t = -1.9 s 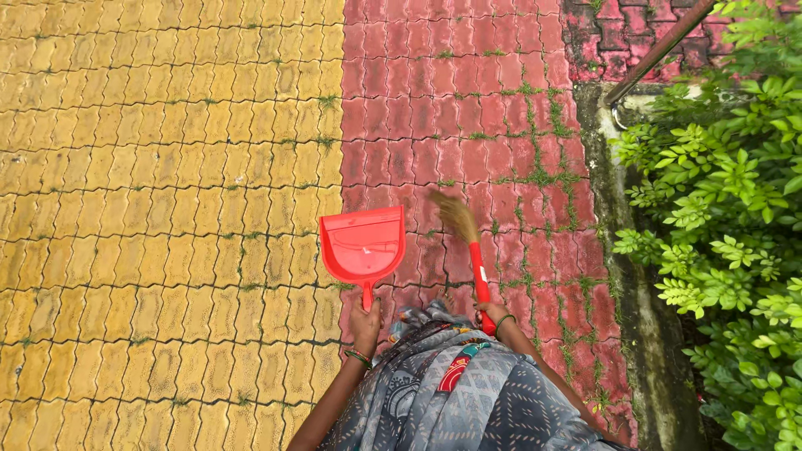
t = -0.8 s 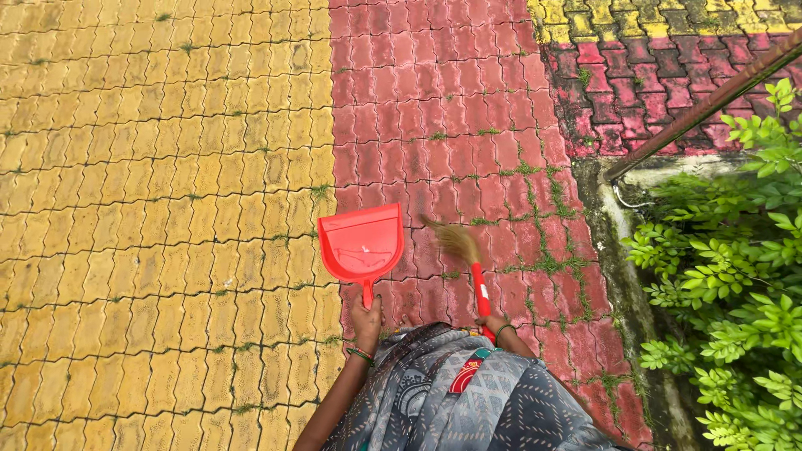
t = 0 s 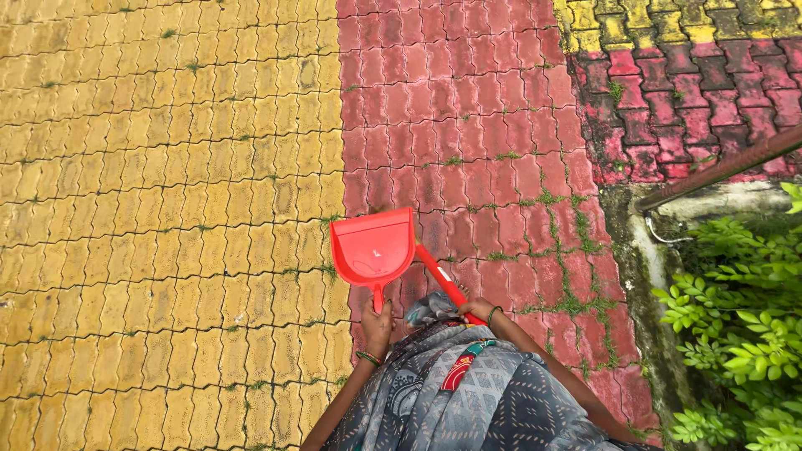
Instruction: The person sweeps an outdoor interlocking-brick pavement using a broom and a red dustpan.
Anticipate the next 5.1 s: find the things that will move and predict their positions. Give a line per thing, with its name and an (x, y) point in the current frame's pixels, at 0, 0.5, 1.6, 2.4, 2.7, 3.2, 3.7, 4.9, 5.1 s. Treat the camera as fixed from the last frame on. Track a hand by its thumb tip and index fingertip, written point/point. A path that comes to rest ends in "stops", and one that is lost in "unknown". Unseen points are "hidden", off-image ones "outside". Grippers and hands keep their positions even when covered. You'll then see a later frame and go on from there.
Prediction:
red plastic dustpan: (373, 249) (401, 185) (361, 50) outside outside outside outside outside outside
grass broom with red handle: (424, 256) (538, 183) (465, 37) outside outside outside outside outside outside
left hand: (391, 293)/(387, 291) (414, 230)/(410, 233) (373, 86)/(369, 87) outside/(385, 1) outside outside outside outside outside
right hand: (444, 306)/(446, 311) (503, 225)/(503, 227) (441, 69)/(440, 73) (433, 14)/(437, 18) outside outside outside outside outside

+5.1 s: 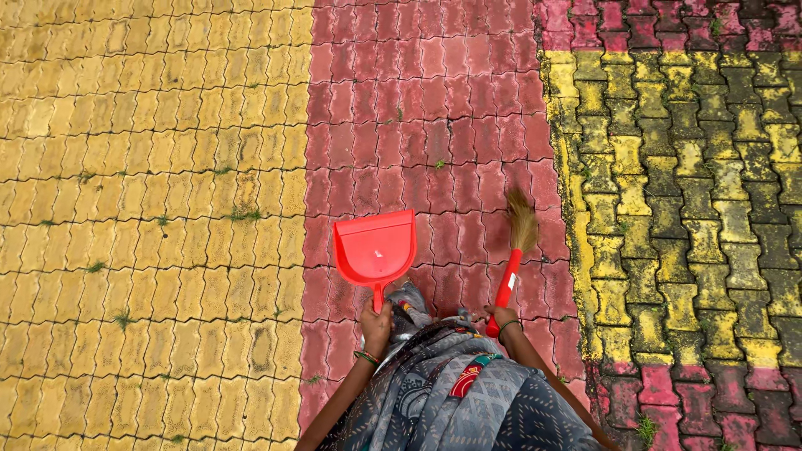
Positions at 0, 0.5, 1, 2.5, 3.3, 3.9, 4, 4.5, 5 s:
red plastic dustpan: (376, 251) (353, 149) (339, 115) outside outside outside outside outside outside
grass broom with red handle: (515, 257) (406, 166) (435, 111) outside outside outside outside outside outside
left hand: (390, 295)/(387, 294) (368, 192)/(364, 193) (353, 155)/(349, 157) outside outside outside outside outside outside
right hand: (471, 292)/(474, 300) (413, 226)/(424, 232) (409, 135)/(406, 141) outside outside outside outside outside outside

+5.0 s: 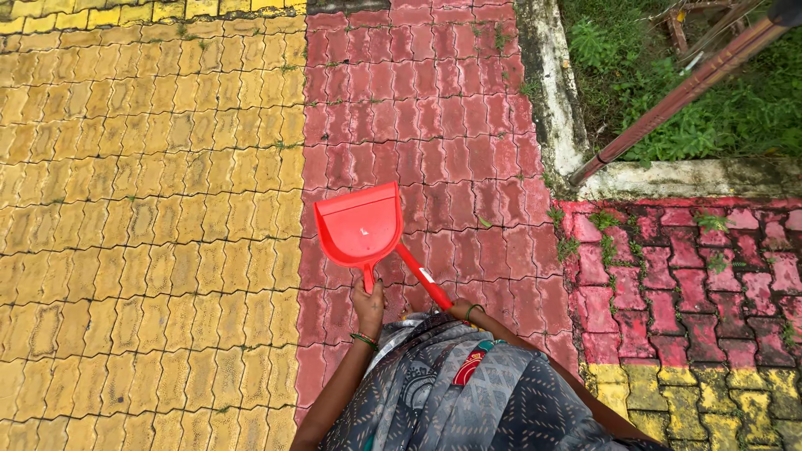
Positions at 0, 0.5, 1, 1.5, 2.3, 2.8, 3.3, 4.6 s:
red plastic dustpan: (360, 227) (350, 197) (374, 107) (379, 81) outside outside outside outside
grass broom with red handle: (403, 252) (472, 193) (417, 113) (476, 66) (373, 2) outside outside outside
left hand: (381, 275)/(376, 277) (369, 242)/(365, 242) (394, 143)/(390, 147) (401, 115)/(397, 118) (350, 13)/(347, 16) (342, 14)/(340, 19) outside outside
right hand: (423, 308)/(434, 314) (441, 221)/(445, 225) (437, 161)/(443, 168) (459, 96)/(460, 102) (396, 39)/(401, 46) outside outside outside

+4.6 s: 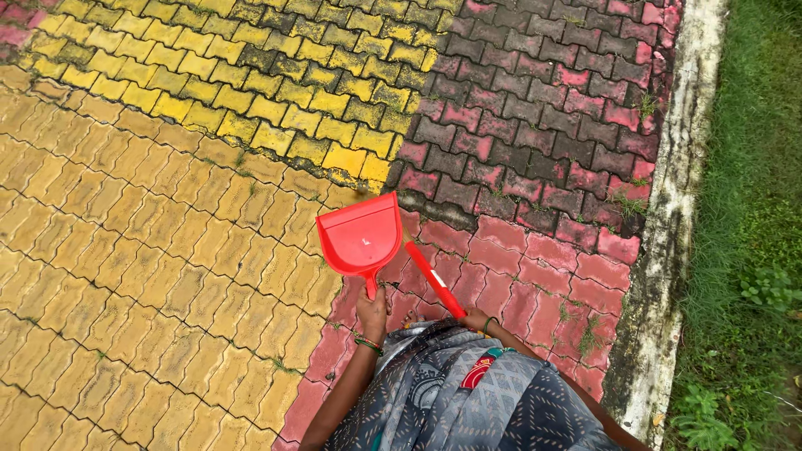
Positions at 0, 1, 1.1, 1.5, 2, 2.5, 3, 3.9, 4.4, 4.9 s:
red plastic dustpan: (361, 238) (346, 168) (344, 167) (325, 166) (272, 122) (235, 120) (213, 69) (145, 40) (88, 53) (43, 36)
grass broom with red handle: (414, 251) (397, 121) (385, 125) (387, 132) (337, 56) (286, 113) (268, 2) (202, 5) (110, 6) (80, 1)
left hand: (382, 281)/(379, 280) (379, 200)/(378, 205) (381, 196)/(379, 201) (365, 181)/(363, 186) (311, 136)/(308, 142) (274, 123)/(272, 130) (252, 68)/(252, 75) (180, 33)/(183, 42) (125, 41)/(128, 51) (74, 21)/(81, 31)
right hand: (435, 316)/(438, 317) (429, 177)/(430, 178) (428, 174)/(429, 176) (414, 160)/(423, 164) (375, 103)/(377, 105) (332, 121)/(333, 130) (292, 29)/(298, 30) (226, 14)/(233, 21) (162, 15)/(174, 21) (109, 3)/(119, 9)

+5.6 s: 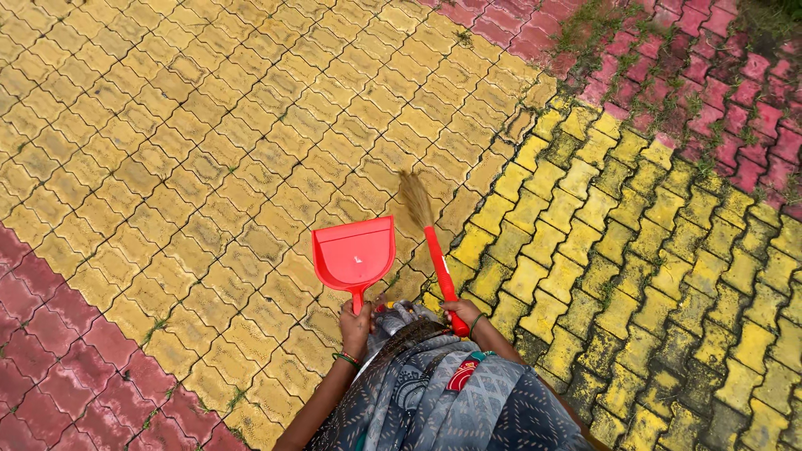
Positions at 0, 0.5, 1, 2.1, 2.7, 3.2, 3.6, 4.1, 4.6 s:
red plastic dustpan: (355, 254) (352, 156) (341, 119) (355, 20) outside outside outside outside outside
grass broom with red handle: (431, 236) (448, 183) (425, 105) outside outside outside outside outside outside
left hand: (372, 295)/(368, 294) (369, 191)/(364, 191) (356, 147)/(352, 150) (380, 41)/(375, 47) outside outside outside outside outside
right hand: (429, 295)/(433, 302) (435, 222)/(439, 232) (418, 155)/(423, 165) (433, 40)/(437, 44) outside/(413, 1) outside outside outside outside

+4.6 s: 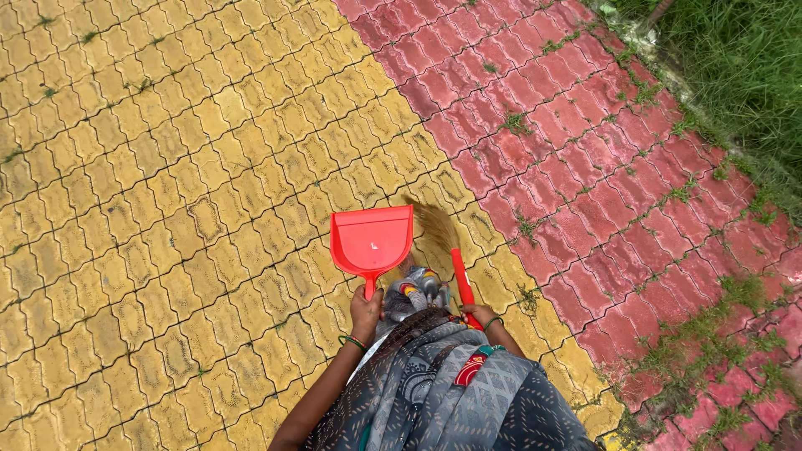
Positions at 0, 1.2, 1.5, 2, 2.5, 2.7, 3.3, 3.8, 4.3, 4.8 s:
red plastic dustpan: (372, 242) (381, 87) (412, 34) (428, 12) outside outside outside outside outside outside
grass broom with red handle: (456, 257) (491, 97) (507, 42) (484, 28) outside outside outside outside outside outside
left hand: (384, 279)/(380, 277) (398, 114)/(393, 120) (427, 64)/(423, 69) (447, 39)/(441, 44) outside outside outside outside outside outside
right hand: (446, 296)/(447, 305) (475, 133)/(475, 137) (494, 90)/(494, 95) (496, 62)/(497, 71) outside outside outside outside outside outside

